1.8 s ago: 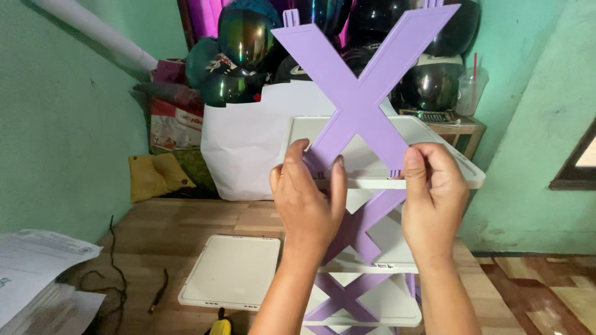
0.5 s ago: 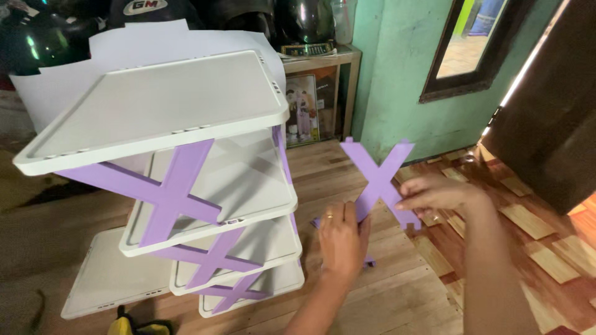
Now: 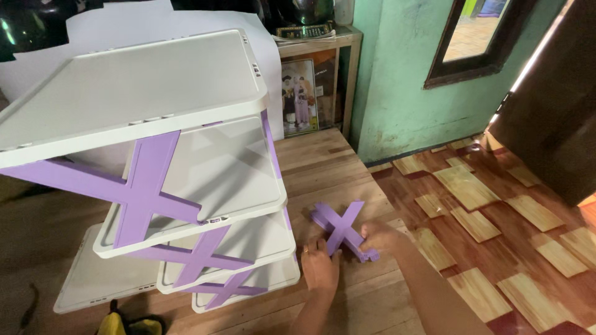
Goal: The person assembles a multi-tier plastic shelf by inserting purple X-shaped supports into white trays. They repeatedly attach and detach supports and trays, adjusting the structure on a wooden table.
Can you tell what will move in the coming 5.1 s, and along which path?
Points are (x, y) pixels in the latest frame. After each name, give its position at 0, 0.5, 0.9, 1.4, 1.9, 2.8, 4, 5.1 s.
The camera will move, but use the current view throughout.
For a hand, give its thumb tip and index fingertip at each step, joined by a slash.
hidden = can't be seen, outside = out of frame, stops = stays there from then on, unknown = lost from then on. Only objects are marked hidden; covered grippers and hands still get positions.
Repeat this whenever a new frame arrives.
purple X-shaped support: (342, 228) (333, 230) (305, 243) stops
white plastic tray: (140, 88) (140, 88) (140, 88) (140, 88) (140, 88) (151, 62) (149, 55) (157, 62)
white and purple tiered shelf: (200, 223) (200, 223) (200, 223) (200, 223) (200, 223) (199, 233) (207, 239) (210, 224)
left hand: (338, 251)/(322, 239) (337, 256)/(317, 242) (344, 261)/(329, 248) (247, 195)/(246, 185) (61, 171)/(109, 186) outside/(89, 133) outside/(92, 174) outside/(65, 129)
right hand: (362, 251)/(366, 239) (359, 253)/(362, 243) (354, 213)/(365, 208) (261, 148)/(272, 142) (201, 120)/(172, 122) (264, 94)/(170, 140) (270, 90)/(176, 153) (341, 93)/(339, 85)

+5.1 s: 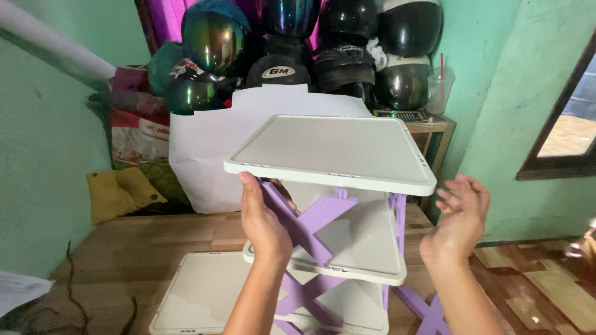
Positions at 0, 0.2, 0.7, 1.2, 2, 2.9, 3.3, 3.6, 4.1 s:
white plastic tray: (333, 149) (328, 151) (328, 157) (322, 145) (320, 150) (324, 150) (327, 148) (322, 148) (321, 149)
purple X-shaped support: (399, 216) (396, 229) (395, 219) (351, 214) (331, 231) stops
left hand: (238, 176)/(276, 186) (224, 166)/(259, 181) (224, 160)/(240, 166) (238, 172)/(243, 169) (240, 197)/(306, 182) (234, 190)/(310, 201) (248, 186)/(312, 218) (263, 181)/(314, 208) (316, 182)/(299, 180)
right hand: (465, 185)/(461, 178) (427, 185)/(420, 169) (397, 213)/(390, 190) (333, 210)/(346, 192) (420, 182)/(350, 178) (426, 176)/(363, 207) (434, 175)/(366, 208) (422, 178)/(354, 209) (440, 180)/(392, 156)

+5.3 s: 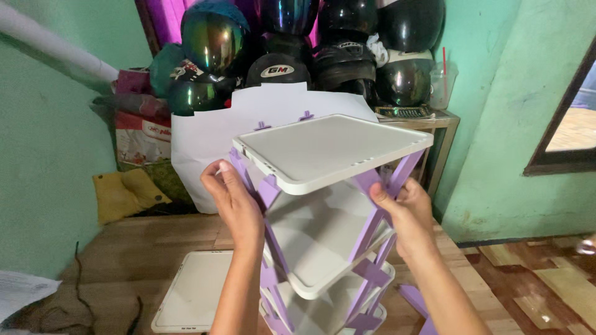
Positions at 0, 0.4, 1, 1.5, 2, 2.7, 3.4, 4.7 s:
white plastic tray: (331, 147) (328, 142) (322, 146) (329, 151) (324, 150) (320, 151) (341, 175) (305, 110)
purple X-shaped support: (384, 200) (352, 211) (346, 220) (340, 228) (345, 230) (344, 233) (340, 227) (349, 231)
purple X-shaped support: (261, 209) (242, 171) (242, 192) (250, 200) (245, 201) (243, 202) (245, 182) (245, 182)
left hand: (226, 167)/(228, 164) (231, 181)/(232, 180) (247, 179)/(306, 162) (241, 176)/(319, 180) (244, 181)/(326, 177) (245, 182)/(324, 195) (260, 167)/(306, 184) (211, 154)/(221, 139)
right hand: (373, 185)/(380, 179) (335, 193)/(360, 195) (447, 169)/(367, 162) (452, 188)/(362, 173) (451, 178)/(367, 176) (451, 174)/(368, 193) (411, 159)/(368, 184) (402, 174)/(385, 156)

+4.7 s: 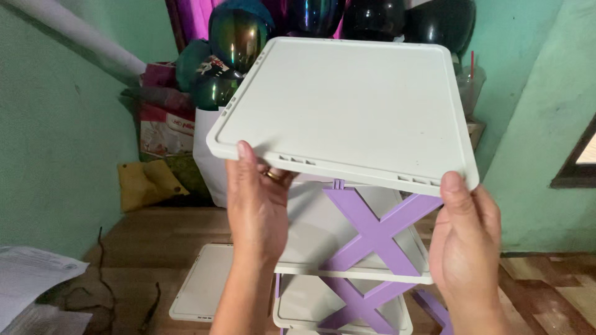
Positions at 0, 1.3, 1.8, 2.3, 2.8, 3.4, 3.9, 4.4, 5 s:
white plastic tray: (349, 107) (201, 223) (239, 262) (236, 274) (229, 274) (226, 280) stops
purple X-shaped support: (375, 234) (375, 234) (375, 234) (375, 234) (375, 234) (375, 234) (383, 219) (378, 175) (379, 180)
purple X-shaped support: (273, 178) (273, 178) (273, 178) (273, 178) (273, 178) (273, 178) (280, 176) (290, 159) (286, 163)
white and purple tiered shelf: (349, 277) (349, 277) (349, 277) (349, 277) (349, 277) (349, 277) (344, 272) (352, 258) (350, 269)
left hand: (252, 149)/(260, 134) (169, 248)/(163, 241) (219, 283)/(204, 275) (220, 307)/(222, 314) (212, 260)/(214, 268) (322, 209)/(316, 211) (351, 251)/(339, 247) (359, 205)/(342, 203) (365, 204)/(341, 203)
right hand: (453, 179)/(432, 159) (238, 271)/(236, 270) (255, 293)/(259, 289) (252, 308)/(266, 295) (233, 318)/(233, 308) (396, 276)/(413, 274) (392, 249)/(400, 241) (384, 208)/(398, 202) (385, 210)/(403, 201)

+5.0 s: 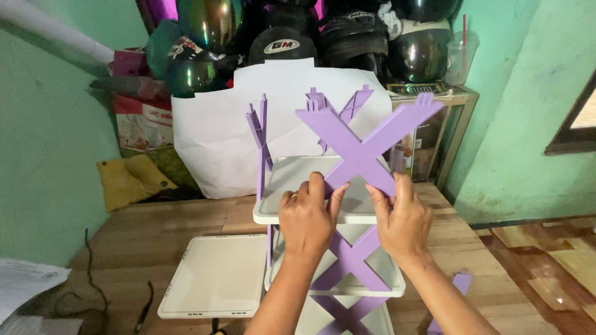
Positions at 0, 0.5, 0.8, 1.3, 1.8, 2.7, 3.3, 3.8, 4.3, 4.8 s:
purple X-shaped support: (360, 158) (364, 152) (362, 151) (390, 172) (364, 148) (464, 261) (447, 298) stops
white and purple tiered shelf: (337, 256) (334, 251) (334, 251) (334, 251) (334, 251) (334, 251) (334, 251) (334, 251) (334, 251) (325, 244)
left hand: (345, 185)/(320, 185) (346, 185)/(314, 173) (352, 193)/(300, 160) (321, 243)/(313, 184) (307, 221)/(319, 186) (453, 295)/(445, 281) (431, 324)/(430, 319) (439, 307)/(435, 298) (366, 200)/(369, 189) (260, 177)/(248, 168)
right hand: (369, 190)/(388, 179) (370, 188)/(389, 178) (370, 188)/(389, 178) (378, 202)/(392, 200) (371, 185)/(381, 180) (485, 296)/(492, 293) outside/(482, 325) (453, 310)/(466, 298) (392, 222)/(393, 208) (315, 246)/(326, 214)

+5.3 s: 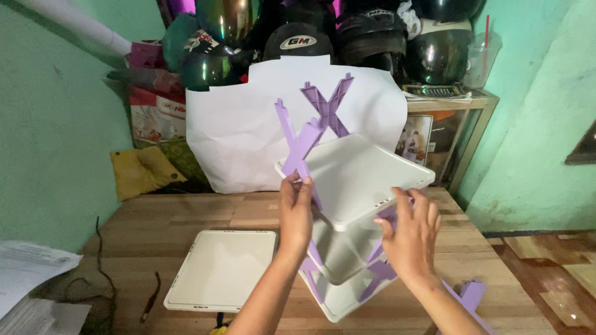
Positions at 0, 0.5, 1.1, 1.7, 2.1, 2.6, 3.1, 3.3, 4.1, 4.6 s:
purple X-shaped support: (298, 154) (356, 176) (359, 179) (361, 178) (361, 179) (367, 175) (365, 177) (363, 179) (363, 180) (354, 170)
left hand: (306, 181)/(307, 176) (386, 223)/(363, 198) (349, 212)/(327, 192) (344, 207)/(326, 194) (347, 206)/(326, 195) (350, 201)/(328, 191) (353, 204)/(330, 193) (355, 203)/(331, 192) (353, 201)/(330, 198) (354, 194)/(331, 198)
right hand: (381, 220)/(392, 191) (428, 214)/(420, 177) (368, 211)/(387, 192) (367, 207)/(388, 196) (367, 206)/(388, 194) (367, 203)/(389, 192) (374, 210)/(388, 199) (382, 212)/(392, 206) (382, 207)/(392, 209) (390, 193)/(389, 198)

